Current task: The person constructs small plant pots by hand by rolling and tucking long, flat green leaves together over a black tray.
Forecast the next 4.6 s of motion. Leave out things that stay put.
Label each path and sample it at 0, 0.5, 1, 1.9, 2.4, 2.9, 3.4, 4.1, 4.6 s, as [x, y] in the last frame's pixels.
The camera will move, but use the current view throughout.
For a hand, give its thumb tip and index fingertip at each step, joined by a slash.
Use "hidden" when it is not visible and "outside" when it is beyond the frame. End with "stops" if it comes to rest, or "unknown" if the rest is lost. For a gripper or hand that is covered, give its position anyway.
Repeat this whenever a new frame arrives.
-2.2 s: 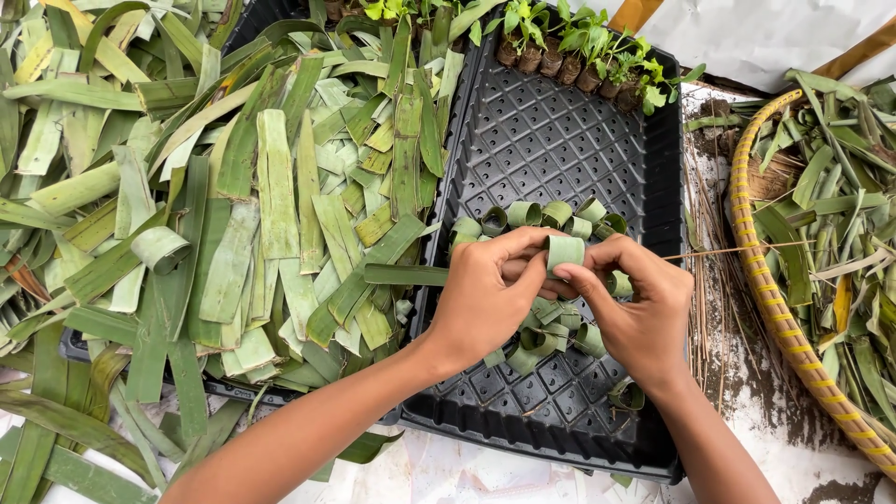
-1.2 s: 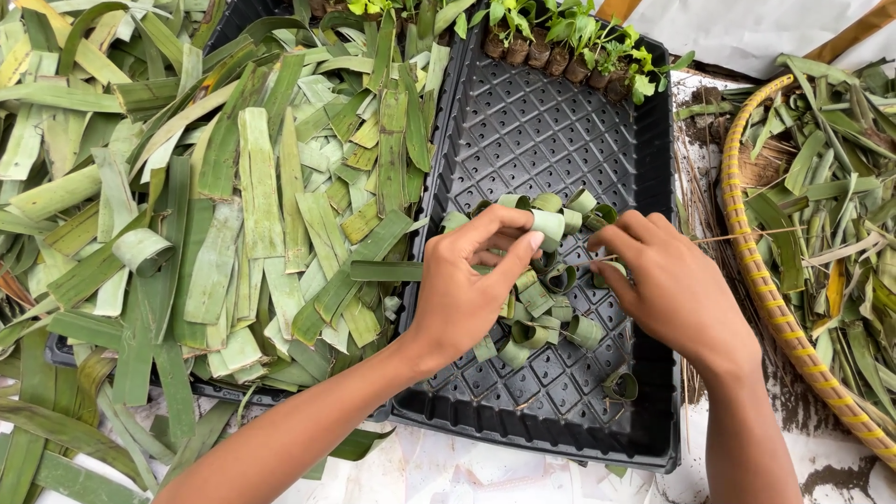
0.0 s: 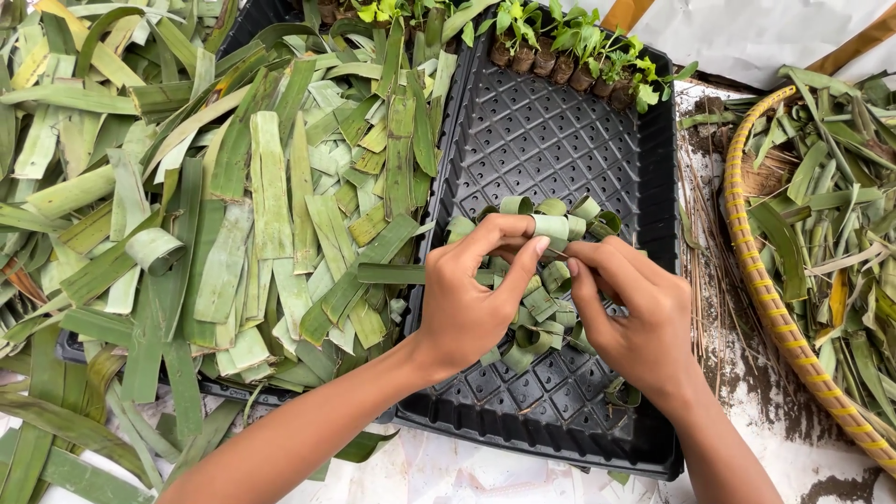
pale green rolled leaf strip: [552, 231] [552, 232] [561, 247] [550, 261] [560, 245] [558, 244] [554, 244] [543, 234] [556, 243]
thin wooden stick: [560, 253] [563, 254] hidden hidden hidden hidden [563, 270] [560, 260] [568, 271]
left hand: [540, 235]/[548, 236] [542, 237]/[544, 242] [553, 266]/[548, 255] [538, 250]/[557, 252] [539, 256]/[565, 245] [538, 249]/[558, 240] [552, 262]/[559, 257] [547, 254]/[538, 256] [555, 258]/[558, 264]
right hand: [574, 256]/[555, 260] [579, 259]/[555, 262] [571, 273]/[569, 276] [574, 267]/[565, 290] [579, 250]/[570, 272] [569, 257]/[565, 276] [570, 275]/[580, 295] [571, 277]/[575, 271] [582, 277]/[578, 286]

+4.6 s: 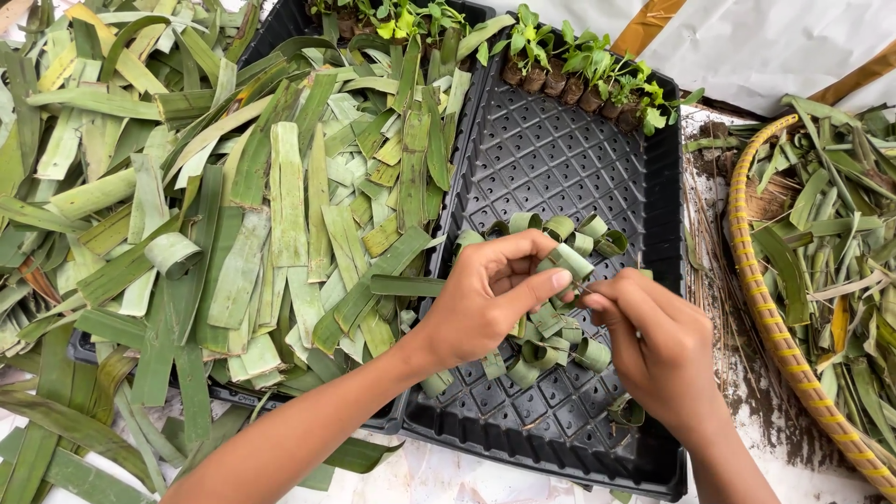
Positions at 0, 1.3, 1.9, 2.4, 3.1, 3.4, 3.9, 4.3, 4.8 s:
pale green rolled leaf strip: [568, 263] [575, 272] [577, 268] [579, 247] [579, 247] [579, 247] [579, 247] [579, 247] hidden
thin wooden stick: [581, 291] hidden [610, 273] [757, 361] [716, 300] [713, 302] [707, 305] stops
left hand: [568, 278]/[570, 284] [569, 287]/[577, 269] [573, 286]/[583, 280] [531, 251]/[546, 235] [539, 261]/[558, 251] [542, 262]/[562, 256] [540, 264]/[560, 258] [538, 266]/[553, 262] [365, 272]/[362, 254]
right hand: [593, 297]/[588, 305] [585, 294]/[587, 303] [587, 290]/[590, 291] [605, 270]/[605, 274] [600, 290]/[596, 290] [589, 300]/[586, 284] [579, 301]/[579, 280] [559, 302]/[558, 293] [421, 254]/[429, 235]

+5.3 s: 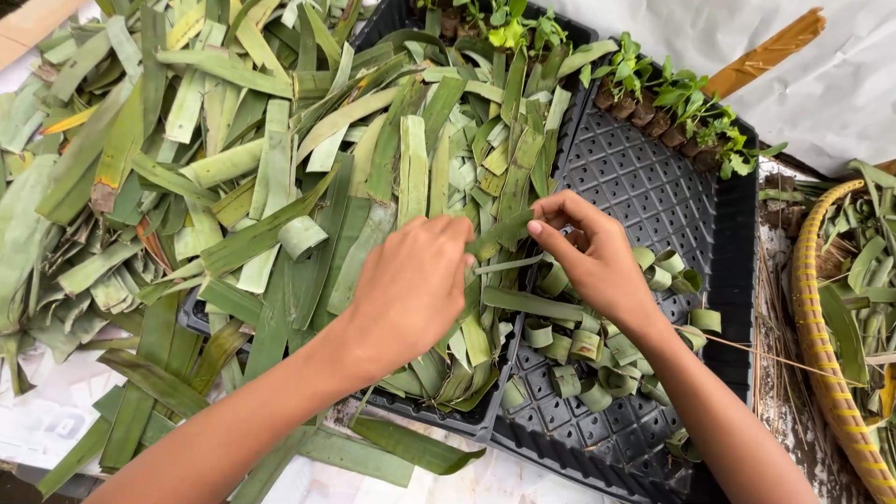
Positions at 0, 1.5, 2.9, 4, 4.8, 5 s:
olive green leaf strip: [500, 234] [692, 337] [572, 225] hidden hidden hidden
flat green leaf strip: hidden hidden hidden hidden [612, 268] [642, 302]
left hand: [459, 258]/[461, 253] [664, 344]/[667, 339] [516, 248]/[530, 204] [412, 205]/[429, 173] [591, 289]/[598, 280] [616, 315]/[626, 316]
right hand: [534, 227]/[527, 221] [725, 296]/[727, 293] [592, 210]/[573, 210] [489, 190]/[484, 193] [658, 237]/[657, 234] [704, 275]/[727, 235]

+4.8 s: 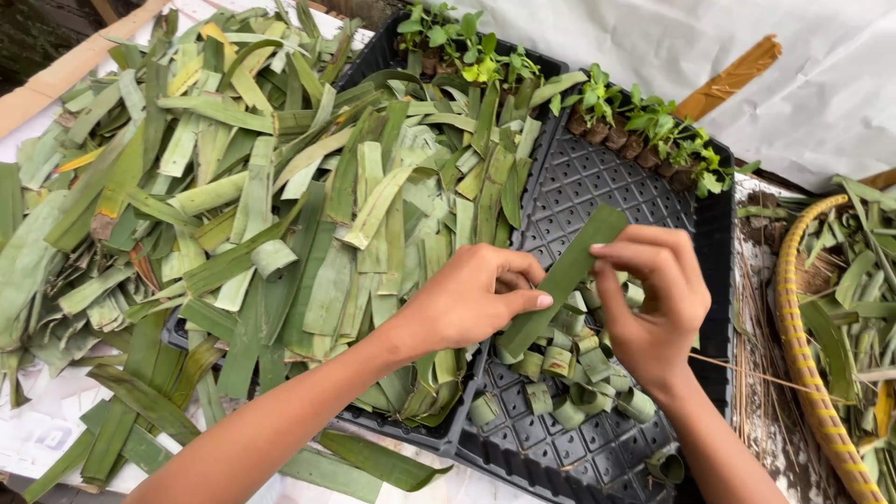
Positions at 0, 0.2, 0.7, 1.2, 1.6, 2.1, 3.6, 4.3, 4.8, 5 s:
thin wooden stick: [742, 368] [742, 368] [742, 368] [742, 368] [742, 368] [742, 368] [767, 403] [787, 426] hidden hidden
flat green leaf strip: [563, 280] [595, 312] [663, 380] [645, 357] [640, 332] [667, 322] [636, 310] [657, 321] stops
left hand: [544, 300]/[552, 292] [571, 326]/[582, 327] [668, 367]/[673, 366] [633, 327]/[660, 322] [627, 315]/[649, 301] [640, 325]/[651, 309] [629, 312]/[639, 317] [653, 339]/[655, 332] [648, 336]/[644, 328] [653, 342]/[648, 331]
right hand: [604, 248]/[601, 246] [651, 285]/[671, 244] [691, 347]/[680, 361] [673, 344]/[672, 331] [625, 375]/[652, 330] [661, 344]/[667, 343] [661, 340]/[643, 330] [674, 346]/[666, 341] stops

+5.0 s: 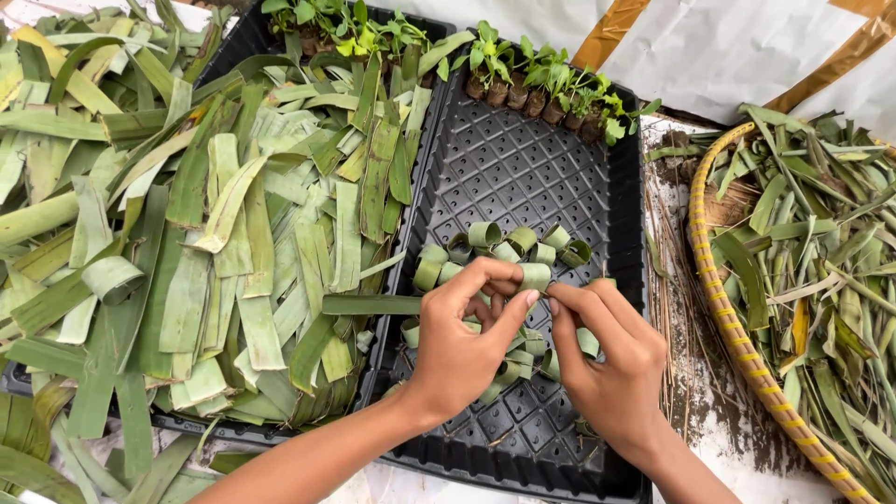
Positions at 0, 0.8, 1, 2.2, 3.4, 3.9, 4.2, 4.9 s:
flat green leaf strip: [533, 277] [545, 292] [542, 275] [534, 304] [538, 275] [542, 290] [536, 279] [540, 272]
left hand: [534, 295]/[529, 286] [540, 308]/[542, 318] [527, 290]/[538, 286] [527, 295]/[538, 296] [535, 290]/[537, 281] [540, 301]/[545, 301] [536, 291]/[528, 294] [536, 286]/[538, 285]
right hand: [559, 300]/[550, 296] [560, 310]/[555, 319] [558, 299]/[553, 293] [552, 310]/[549, 325] [550, 301]/[547, 294] [553, 310]/[561, 320] [553, 305]/[559, 320] [579, 306]/[568, 307]

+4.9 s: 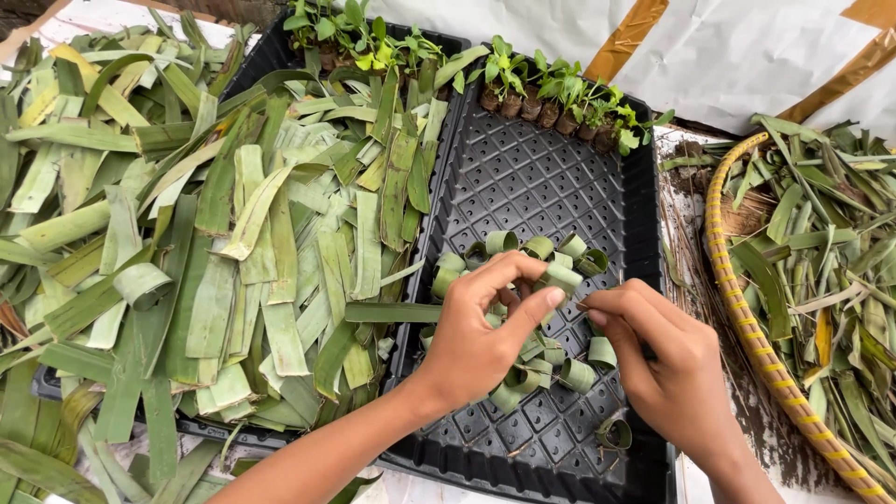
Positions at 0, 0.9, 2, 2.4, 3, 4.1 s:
thin wooden stick: [580, 304] [615, 302] [689, 338] stops
flat green leaf strip: [561, 279] [578, 301] hidden hidden hidden hidden
narrow green leaf strip: hidden hidden hidden hidden [322, 207] [561, 339]
left hand: [558, 293]/[560, 291] [567, 308]/[573, 301] [480, 311]/[480, 313] [290, 309]/[300, 277] [289, 311]/[301, 283] [554, 319]/[561, 320]
right hand: [600, 313]/[589, 314] [588, 313]/[590, 318] [544, 316]/[543, 301] [382, 252]/[371, 238] [345, 185]/[338, 178] [604, 277]/[604, 275]

